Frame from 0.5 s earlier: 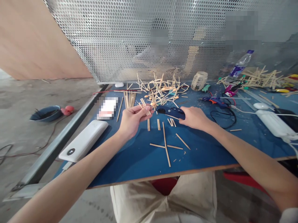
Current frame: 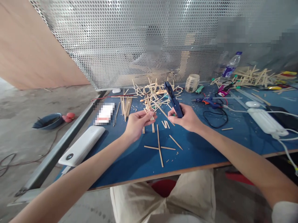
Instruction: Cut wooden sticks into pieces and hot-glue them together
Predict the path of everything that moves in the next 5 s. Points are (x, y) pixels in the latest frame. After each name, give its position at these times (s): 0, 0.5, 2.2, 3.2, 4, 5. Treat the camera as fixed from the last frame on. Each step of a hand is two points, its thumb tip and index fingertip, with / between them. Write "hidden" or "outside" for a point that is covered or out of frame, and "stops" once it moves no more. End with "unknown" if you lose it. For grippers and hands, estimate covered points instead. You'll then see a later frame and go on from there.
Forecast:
dark blue cutting tool: (174, 100) (168, 105) (108, 113) (125, 79) (130, 87) (165, 97)
small bunch of wooden sticks: (149, 112) (159, 116) outside (119, 104) (93, 96) (148, 108)
left hand: (155, 113)/(155, 113) (163, 119)/(164, 117) outside/(22, 83) (126, 109)/(127, 109) (99, 95)/(105, 99) (150, 111)/(148, 104)
right hand: (170, 118)/(172, 116) (167, 123)/(167, 118) (110, 131)/(117, 128) (124, 101)/(126, 99) (120, 108)/(127, 107) (155, 115)/(164, 112)

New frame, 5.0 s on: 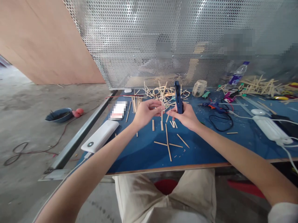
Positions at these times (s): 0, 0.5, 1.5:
dark blue cutting tool: (178, 98) (179, 103) (188, 99)
small bunch of wooden sticks: (162, 107) (169, 110) (174, 112)
left hand: (164, 109)/(162, 104) (172, 111)/(169, 109) (177, 119)/(176, 118)

